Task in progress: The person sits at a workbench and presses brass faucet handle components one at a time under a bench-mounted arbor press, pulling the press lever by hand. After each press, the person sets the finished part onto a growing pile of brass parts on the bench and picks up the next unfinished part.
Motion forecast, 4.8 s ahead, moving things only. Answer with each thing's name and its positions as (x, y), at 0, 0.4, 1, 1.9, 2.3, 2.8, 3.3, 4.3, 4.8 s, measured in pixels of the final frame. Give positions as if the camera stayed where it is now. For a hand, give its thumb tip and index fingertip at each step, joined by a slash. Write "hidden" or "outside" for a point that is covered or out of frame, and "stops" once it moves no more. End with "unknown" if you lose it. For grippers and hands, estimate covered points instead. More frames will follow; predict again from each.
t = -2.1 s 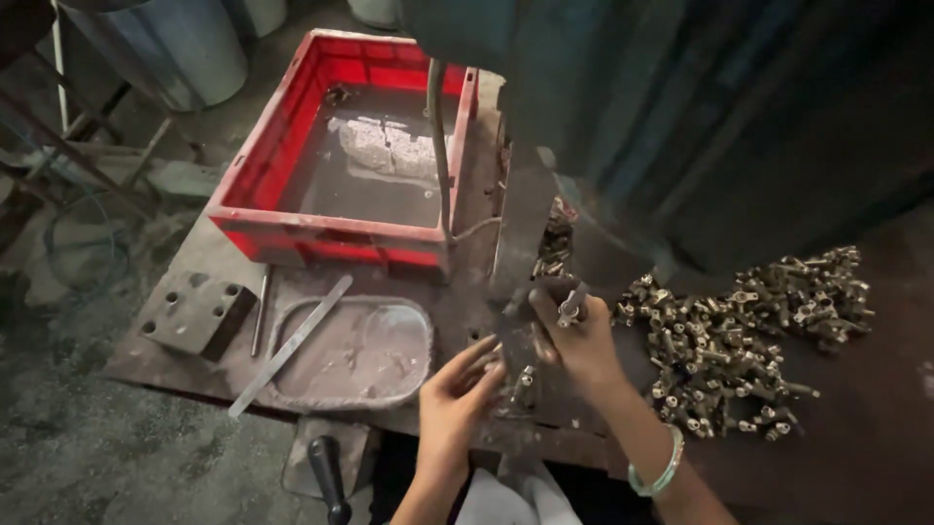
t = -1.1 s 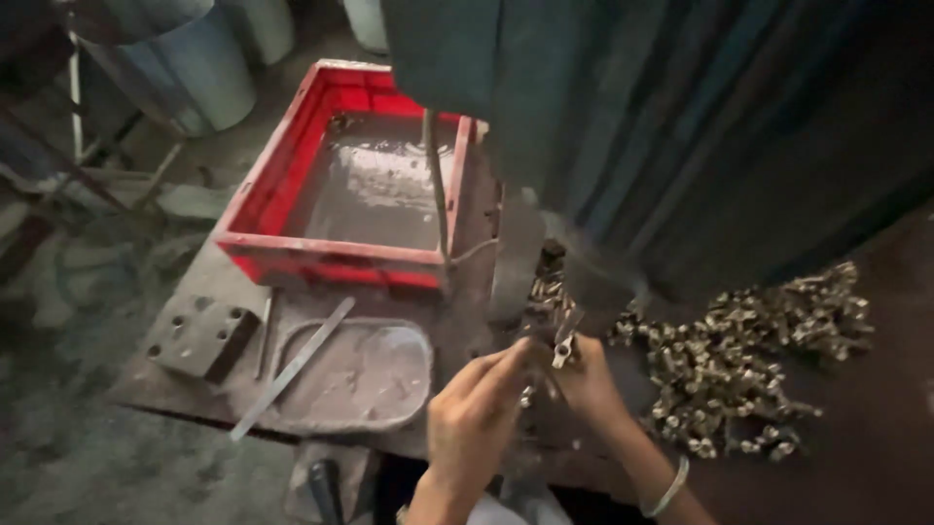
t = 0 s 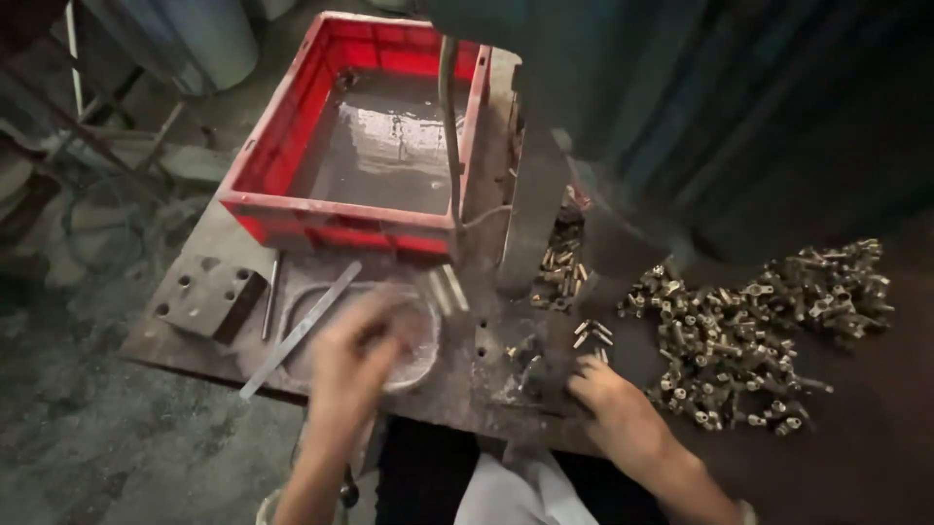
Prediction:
dark metal part holder: (562, 382) (576, 346) (603, 318) (603, 300) (608, 295) (601, 301) (596, 323) (595, 309) (599, 311)
brass faucet part: (554, 342) (559, 342) (579, 309) (581, 301) (585, 298) (581, 300) (579, 312) (579, 302) (581, 303)
brass faucet part: hidden hidden hidden (578, 450) (558, 383) (525, 390) stops
small brass pin: hidden hidden hidden hidden hidden (582, 351) (431, 368) (498, 407) hidden
left hand: (400, 339)/(406, 297) (553, 369)/(548, 337) (633, 413)/(646, 400) (562, 435)/(576, 437) (540, 417)/(562, 378) (594, 382)/(595, 375) (435, 380)/(438, 355) (496, 424)/(491, 412) (509, 381)/(506, 364)
right hand: (580, 421)/(577, 395) (563, 364)/(555, 338) (582, 335)/(574, 328) (594, 328)/(577, 315) (598, 325)/(582, 299) (593, 326)/(577, 319) (578, 333)/(567, 320) stops

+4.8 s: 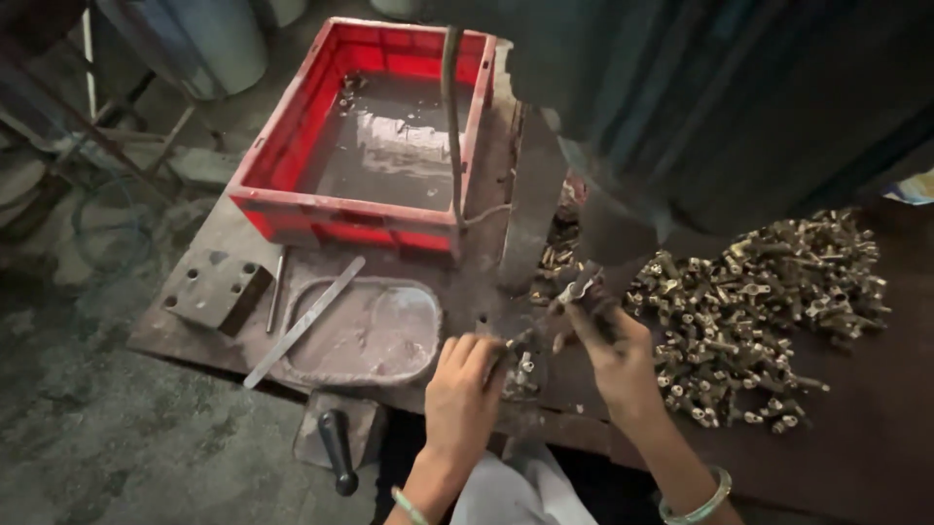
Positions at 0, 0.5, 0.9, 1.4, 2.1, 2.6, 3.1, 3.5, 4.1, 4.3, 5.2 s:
dark metal part holder: (593, 298) (592, 300) (593, 306) (572, 361) (567, 341) (588, 304) (591, 300) (600, 289) (598, 297) (592, 301) (585, 298)
brass faucet part: (575, 290) (573, 293) (573, 300) (546, 363) hidden hidden hidden hidden hidden hidden hidden
brass faucet part: (514, 344) (489, 357) (501, 361) (519, 350) (543, 335) (563, 294) (553, 296) (558, 293) (565, 293) (568, 292) (575, 294)
small brass pin: hidden hidden hidden hidden hidden hidden hidden hidden hidden (475, 380) (461, 364)
left hand: (504, 366)/(501, 349) (493, 367)/(488, 343) (507, 367)/(495, 333) (482, 380)/(495, 349) (546, 368)/(538, 331) (573, 324)/(570, 281) (659, 386)/(654, 376) (546, 394)/(544, 359) (592, 423)/(599, 375) (467, 397)/(475, 373) (449, 382)/(450, 372)
right hand: (571, 312)/(562, 305) (569, 317)/(560, 315) (572, 321)/(561, 319) (560, 393)/(555, 383) (555, 360)/(546, 339) (573, 323)/(565, 309) (572, 314)/(566, 300) (590, 311)/(570, 296) (583, 319)/(573, 303) (577, 323)/(570, 311) (566, 315)/(557, 304)

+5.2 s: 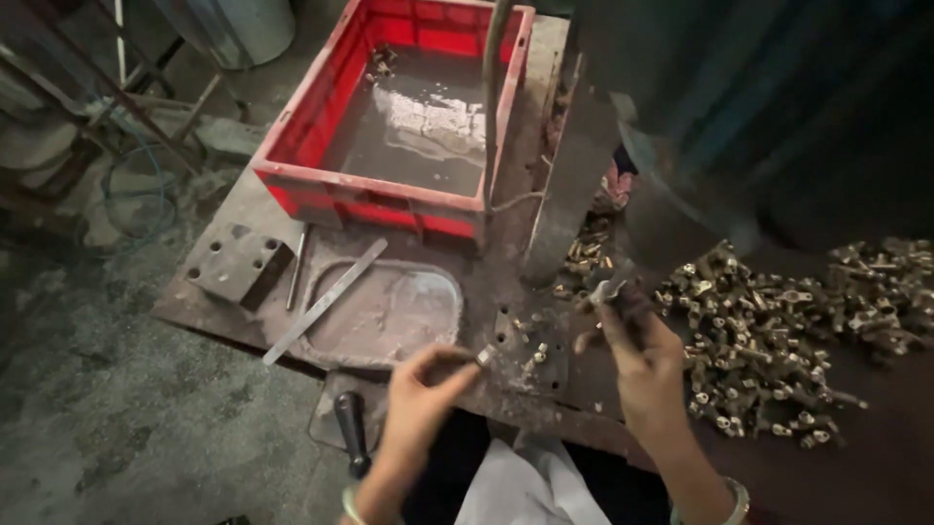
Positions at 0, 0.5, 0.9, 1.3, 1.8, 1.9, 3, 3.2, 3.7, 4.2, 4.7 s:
dark metal part holder: (623, 298) (624, 303) (630, 301) (632, 301) (623, 292) (609, 322) (616, 311) (626, 316) (622, 309) (643, 292) (641, 287)
brass faucet part: (522, 327) (522, 327) (516, 339) (509, 351) (587, 316) (600, 305) (592, 296) (603, 294) (588, 298) (600, 288) (603, 284)
brass faucet part: hidden hidden hidden hidden hidden hidden hidden hidden hidden (654, 410) (640, 380)
small brass pin: (485, 356) (536, 386) hidden hidden hidden hidden hidden hidden hidden hidden hidden
left hand: (472, 374)/(473, 363) (538, 399)/(534, 386) (551, 340)/(539, 307) (520, 370)/(513, 344) (575, 332)/(564, 294) (575, 349)/(610, 318) (602, 323)/(597, 287) (606, 319)/(607, 285) (680, 378)/(692, 366) (622, 426)/(627, 393) (594, 394)/(623, 365)
right hand: (601, 314)/(592, 302) (606, 316)/(593, 302) (606, 315)/(594, 299) (612, 318)/(600, 304) (606, 324)/(594, 315) (598, 349)/(591, 331) (601, 330)/(592, 304) (610, 326)/(605, 304) (602, 322)/(620, 311) (625, 313)/(607, 300) (626, 310)/(610, 296)

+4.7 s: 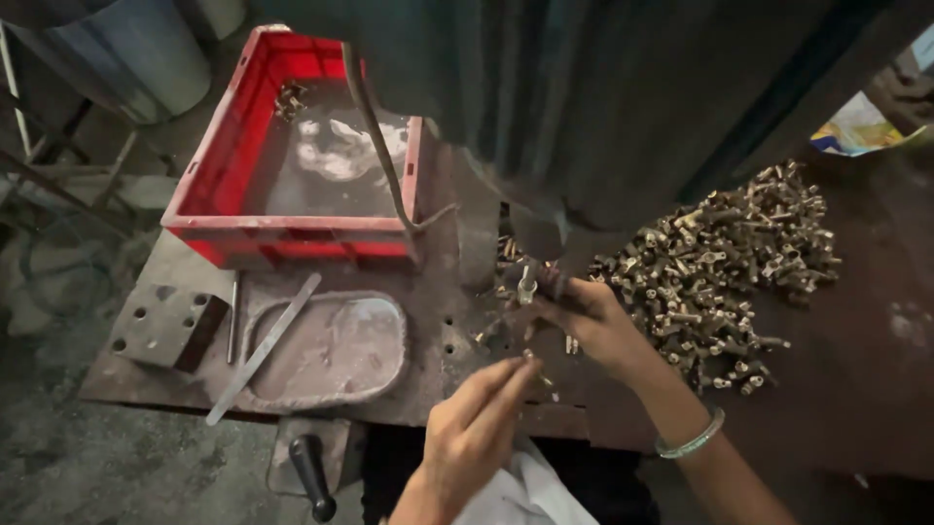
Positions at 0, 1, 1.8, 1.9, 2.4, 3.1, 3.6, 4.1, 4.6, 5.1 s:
dark metal part holder: (547, 283) (556, 284) (539, 299) (532, 301) (533, 299) (530, 305) (530, 304) (535, 299) (538, 297) (514, 381)
brass faucet part: (527, 284) (532, 278) (518, 291) (515, 298) (516, 295) (514, 302) (515, 303) (515, 299) (520, 295) (489, 370)
brass faucet part: (485, 335) (485, 335) (485, 335) (485, 335) (485, 335) (485, 335) (460, 359) (439, 379) (427, 320) (475, 305)
brass faucet part: (540, 375) (528, 368) (470, 376) stops
small brass pin: hidden hidden hidden hidden (377, 367) (470, 388) hidden hidden hidden hidden
left hand: (513, 395)/(529, 363) (505, 404)/(522, 371) (501, 422)/(510, 400) (387, 388)/(398, 370) (362, 372)/(363, 359) (468, 411)/(460, 396) (467, 358)/(469, 329) (458, 391)/(448, 367) (442, 341)/(409, 293) (468, 347)/(464, 324)
right hand: (537, 307)/(522, 297) (549, 313)/(536, 298) (521, 320)/(514, 311) (519, 322)/(512, 313) (518, 320)/(505, 306) (520, 319)/(507, 311) (518, 321)/(508, 311) (518, 321)/(504, 311) (537, 333)/(525, 311) (518, 387)/(510, 373)

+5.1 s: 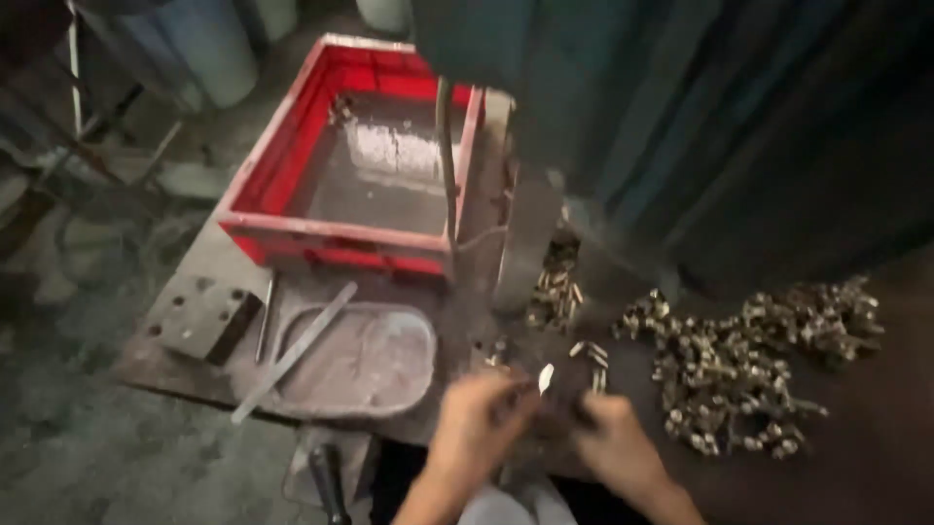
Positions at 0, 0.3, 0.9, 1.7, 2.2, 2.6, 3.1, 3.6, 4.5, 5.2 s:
dark metal part holder: (566, 394) (555, 379) (617, 323) (609, 310) (593, 312) (603, 318) (605, 315) (600, 310) (607, 313) (601, 318)
brass faucet part: (546, 379) (476, 306) hidden hidden hidden hidden hidden hidden hidden hidden
brass faucet part: (580, 320) (587, 315) (601, 307) (588, 307) (572, 308) (584, 311) (589, 309) (583, 303) (587, 305) (584, 313)
brass faucet part: (531, 383) (531, 383) (531, 383) (531, 383) (531, 383) (531, 383) (531, 383) (531, 383) hidden (540, 336)
brass faucet part: hidden hidden hidden (579, 372) (541, 381) stops
small brass pin: hidden hidden hidden hidden hidden (429, 364) (442, 365) (528, 403) hidden hidden
left hand: (532, 353)/(530, 330) (453, 376)/(461, 354) (562, 317)/(560, 286) (566, 409)/(586, 385) (584, 384)/(581, 394) (425, 373)/(429, 357) (426, 372)/(427, 361) (528, 427)/(521, 415) (515, 350)/(510, 335) (525, 355)/(510, 309)
right hand: (571, 400)/(562, 386) (580, 418)/(560, 401) (591, 336)/(586, 336) (607, 329)/(592, 314) (580, 336)/(575, 321) (584, 330)/(571, 320) (586, 332)/(575, 317) (581, 328)/(569, 321) (585, 327)/(575, 315) (583, 340)/(571, 328)

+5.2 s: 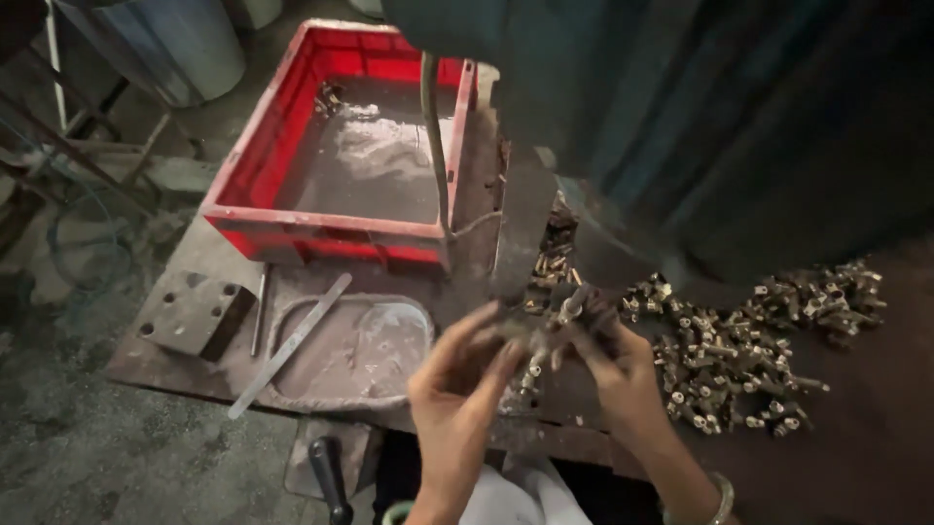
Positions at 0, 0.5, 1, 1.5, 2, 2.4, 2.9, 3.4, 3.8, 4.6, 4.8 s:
dark metal part holder: (590, 309) (583, 351) (536, 350) (606, 323) (585, 313) (588, 295) (594, 296) (597, 306) (586, 306) stops
brass faucet part: (572, 305) (559, 344) (383, 183) hidden hidden hidden hidden hidden hidden hidden hidden
brass faucet part: (525, 332) (510, 343) (545, 324) (585, 303) (554, 303) (560, 297) (567, 297) (571, 297) (572, 301) (568, 301) (572, 292)
brass faucet part: hidden hidden hidden hidden hidden (587, 407) (532, 380) (515, 378) stops
small brass pin: hidden hidden hidden hidden hidden hidden (600, 350) (499, 360) (400, 369) (488, 398) (495, 388)
left hand: (512, 352)/(495, 305) (507, 364)/(506, 326) (458, 343)/(461, 315) (567, 323)/(569, 290) (660, 353)/(678, 330) (588, 429)/(585, 406) (515, 403)/(528, 352) (603, 387)/(602, 380) (398, 381)/(404, 362) (484, 415)/(477, 403) (496, 407)/(489, 392)
right hand: (573, 332)/(561, 321) (572, 375)/(565, 359) (565, 391)/(544, 378) (590, 334)/(586, 314) (573, 330)/(569, 313) (585, 318)/(568, 306) (583, 320)/(564, 304) (574, 335)/(562, 325) (567, 324)/(557, 311) stops

